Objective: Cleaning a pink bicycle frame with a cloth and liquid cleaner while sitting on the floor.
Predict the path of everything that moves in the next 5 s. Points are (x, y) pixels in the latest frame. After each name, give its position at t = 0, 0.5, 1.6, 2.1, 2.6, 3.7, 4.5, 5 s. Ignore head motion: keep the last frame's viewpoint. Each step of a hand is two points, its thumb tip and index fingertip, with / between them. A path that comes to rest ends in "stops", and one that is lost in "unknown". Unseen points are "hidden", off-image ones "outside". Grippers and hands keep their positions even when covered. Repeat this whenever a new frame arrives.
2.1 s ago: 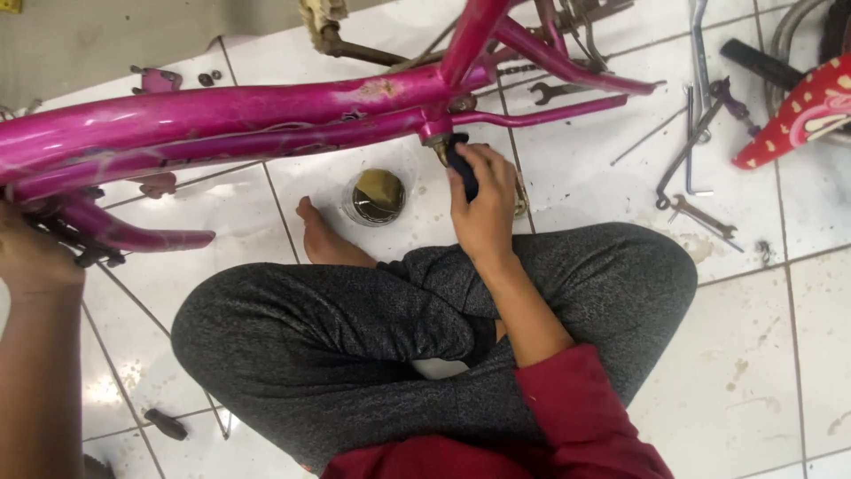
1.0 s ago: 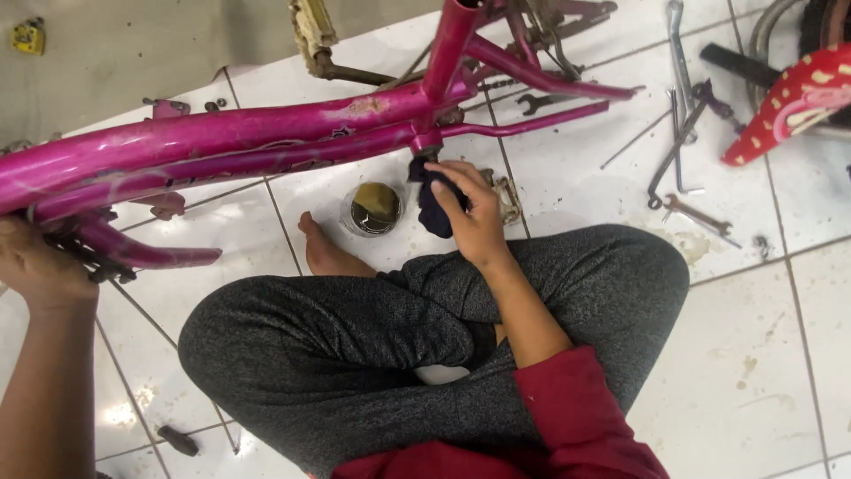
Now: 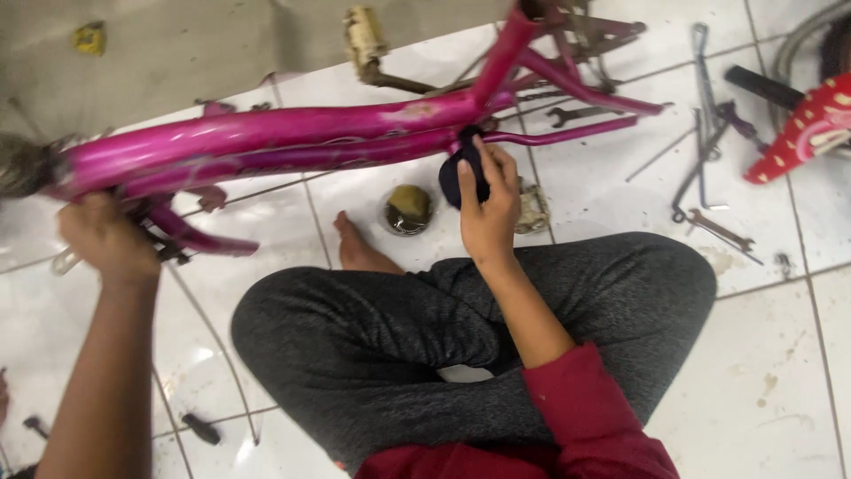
pink bicycle frame: (339, 133) (329, 139) (256, 154) (272, 141) (273, 140) (298, 131) (273, 132) (279, 139)
dark navy cloth: (461, 173) (379, 171) (102, 249) (135, 253) (119, 243) (48, 215) (60, 228) (78, 232)
left hand: (91, 188)/(121, 199) (147, 194)/(162, 218) (68, 210)/(113, 201) (105, 203)/(124, 206) (124, 210)/(122, 203) (171, 224)/(165, 204) (154, 230)/(162, 224) (156, 234)/(150, 216)
right hand: (460, 167)/(473, 139) (367, 172)/(369, 149) (101, 260)/(71, 255) (143, 271)/(131, 288) (125, 256)/(124, 266) (53, 241)/(43, 249) (88, 267)/(50, 274) (104, 261)/(68, 276)

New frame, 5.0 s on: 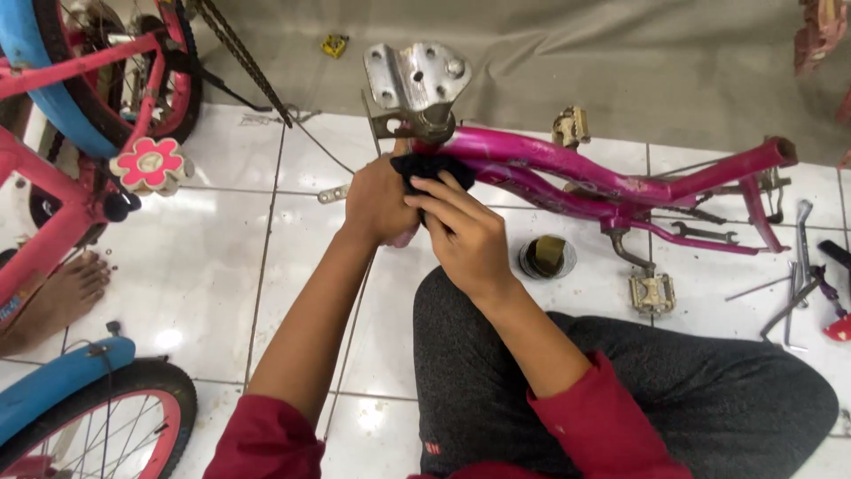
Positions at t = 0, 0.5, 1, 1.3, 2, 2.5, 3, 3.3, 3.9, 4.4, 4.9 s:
pink bicycle frame: (558, 166) (569, 178) (565, 187) (566, 193) (544, 187) (558, 188) (566, 188) (572, 184) (532, 184) (515, 193) (513, 200)
dark navy cloth: (432, 173) (472, 142) (653, 191) (581, 147) (662, 191) (625, 189) (473, 145) (508, 147) (614, 189) (680, 213) (655, 221)
left hand: (422, 195)/(413, 180) (440, 204)/(417, 179) (440, 204)/(420, 188) (438, 207)/(417, 198) (421, 203)/(406, 198) (438, 203)/(421, 196) (429, 205)/(409, 193) (430, 203)/(410, 194) (429, 202)/(409, 199) (400, 203)/(403, 192) (395, 204)/(386, 204)
right hand: (428, 199)/(408, 199) (448, 160)/(468, 117) (651, 190)/(654, 173) (569, 157)/(577, 134) (659, 193)/(668, 173) (624, 192)/(631, 175) (456, 148)/(466, 119) (505, 152)/(507, 123) (606, 195)/(620, 169) (680, 240)/(678, 205) (661, 253)/(639, 230)

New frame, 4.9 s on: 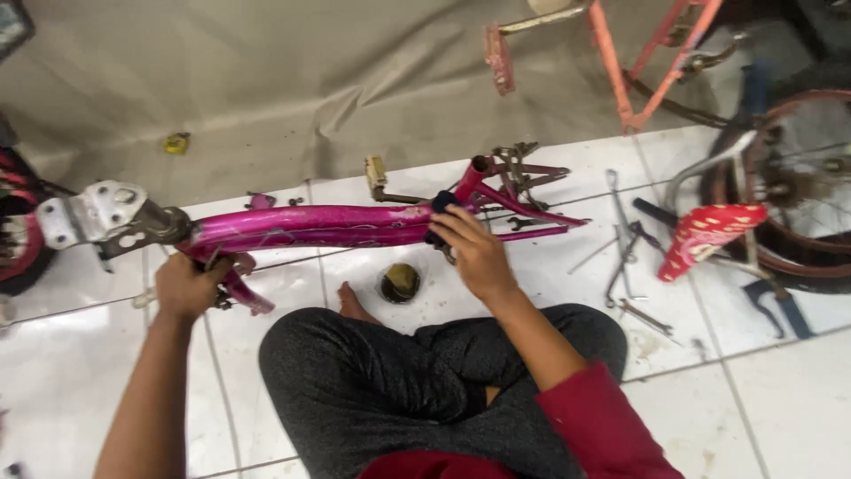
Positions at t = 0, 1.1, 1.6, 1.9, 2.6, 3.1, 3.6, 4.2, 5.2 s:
pink bicycle frame: (352, 225) (338, 220) (317, 221) (320, 218) (310, 218) (309, 224) (313, 215) (347, 211) (360, 208)
dark navy cloth: (443, 213) (488, 191) (513, 216) (523, 222) (524, 195) (545, 212) stops
left hand: (230, 263)/(226, 264) (219, 247)/(212, 236) (210, 243)/(202, 225) (210, 247)/(203, 232) (208, 241)/(202, 223) (208, 243)/(207, 229) (207, 241)/(154, 214) (366, 202)/(358, 194) (378, 195)/(372, 196)
right hand: (459, 238)/(431, 224) (488, 204)/(493, 173) (517, 236)/(518, 201) (518, 241)/(528, 210) (515, 213)/(530, 181) (546, 209)/(540, 220) (541, 210)/(541, 216) (541, 214)/(542, 221) (536, 219)/(542, 215)

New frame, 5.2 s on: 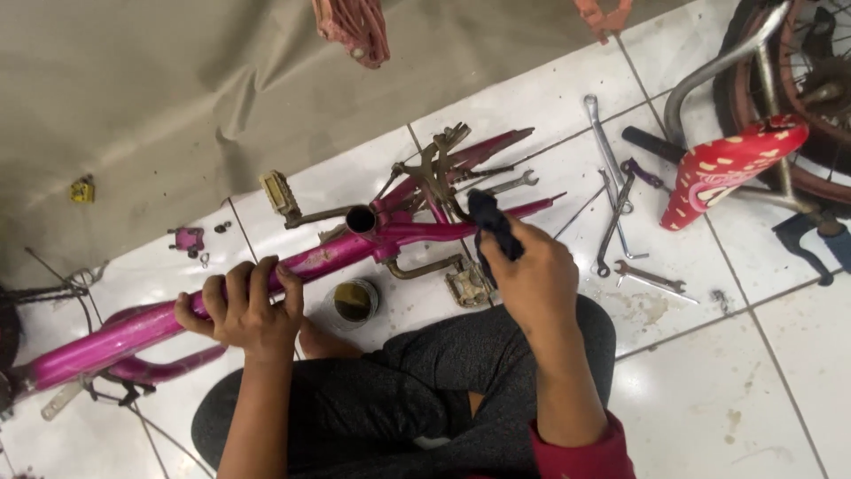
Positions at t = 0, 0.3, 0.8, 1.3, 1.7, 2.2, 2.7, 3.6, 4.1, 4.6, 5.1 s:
pink bicycle frame: (259, 286) (253, 281) (249, 285) (245, 282) (246, 285) (252, 286) (260, 287) (258, 270) (236, 279) stops
dark navy cloth: (492, 226) (460, 217) (488, 242) (535, 223) (551, 204) (537, 222) (532, 221) (503, 210) (487, 213) (461, 223) (453, 223)
left hand: (277, 262)/(274, 262) (274, 260)/(270, 259) (267, 261)/(262, 256) (262, 258)/(256, 252) (264, 259)/(258, 254) (266, 257)/(262, 255) (270, 250)/(264, 253) (263, 243)/(259, 244) (268, 241)/(259, 247) (268, 245)/(254, 239) (274, 250)/(260, 240)
right hand: (484, 240)/(494, 227) (455, 232)/(465, 200) (482, 251)/(499, 222) (533, 232)/(557, 203) (553, 219)/(568, 196) (527, 233)/(556, 203) (523, 234)/(538, 207) (496, 237)/(504, 196) (479, 238)/(503, 200) (463, 238)/(471, 202) (448, 244)/(454, 212)

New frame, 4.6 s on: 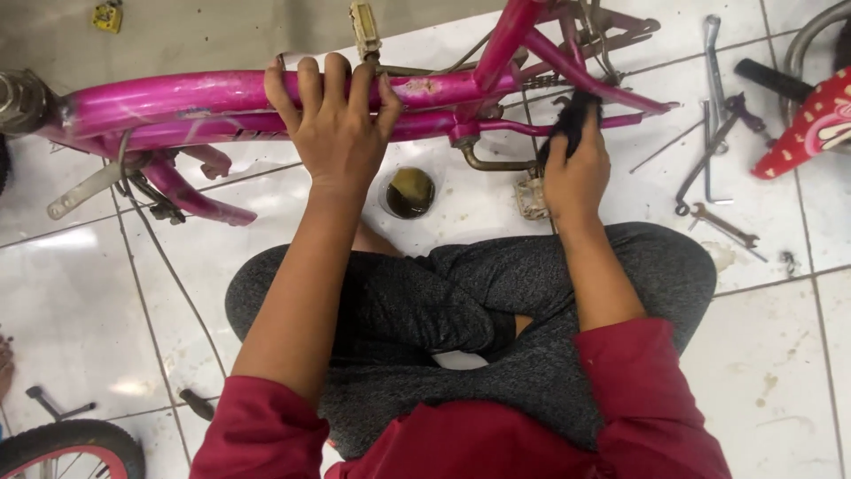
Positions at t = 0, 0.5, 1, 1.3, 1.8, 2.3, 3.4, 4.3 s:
pink bicycle frame: (326, 104) (335, 104) (325, 121) (320, 124) (325, 101) (329, 98) (337, 107) (261, 112)
dark navy cloth: (569, 124) (553, 126) (539, 131) (539, 132) (499, 142) (498, 162) (417, 129) (217, 131)
left hand: (375, 72)/(363, 59) (384, 75)/(369, 60) (111, 144)/outside (90, 144)/outside (120, 125)/(20, 159) (105, 129)/(8, 155) (116, 133)/(17, 159) (126, 118)/(4, 154)
right hand: (565, 141)/(589, 99) (540, 149)/(558, 115) (527, 158)/(542, 121) (530, 158)/(547, 122) (502, 177)/(499, 134) (499, 197)/(494, 148) (406, 154)/(425, 109) (204, 165)/(214, 108)

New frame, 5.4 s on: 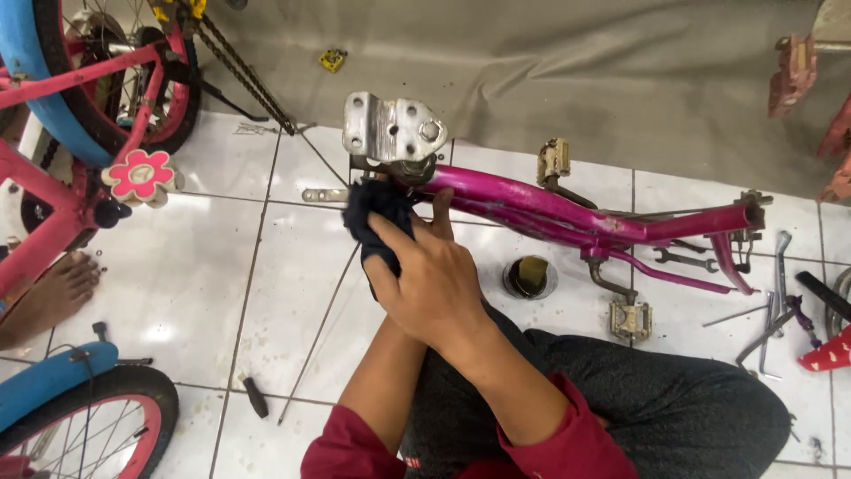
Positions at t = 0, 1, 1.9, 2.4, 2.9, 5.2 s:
pink bicycle frame: (539, 209) (555, 247) (554, 241) (542, 229) (515, 229) (602, 251)
dark navy cloth: (378, 220) (460, 235) (475, 240) (661, 292) (670, 280) (510, 177)
left hand: (401, 230)/(417, 184) (457, 232)/(405, 192) (463, 233)/(392, 199) (435, 215)/(370, 189) (392, 211)/(328, 187) (480, 237)/(463, 224)
right hand: (377, 253)/(368, 214) (448, 266)/(438, 213) (458, 272)/(457, 220) (652, 311)/(697, 272) (670, 292)/(671, 268) (476, 173)/(478, 140)

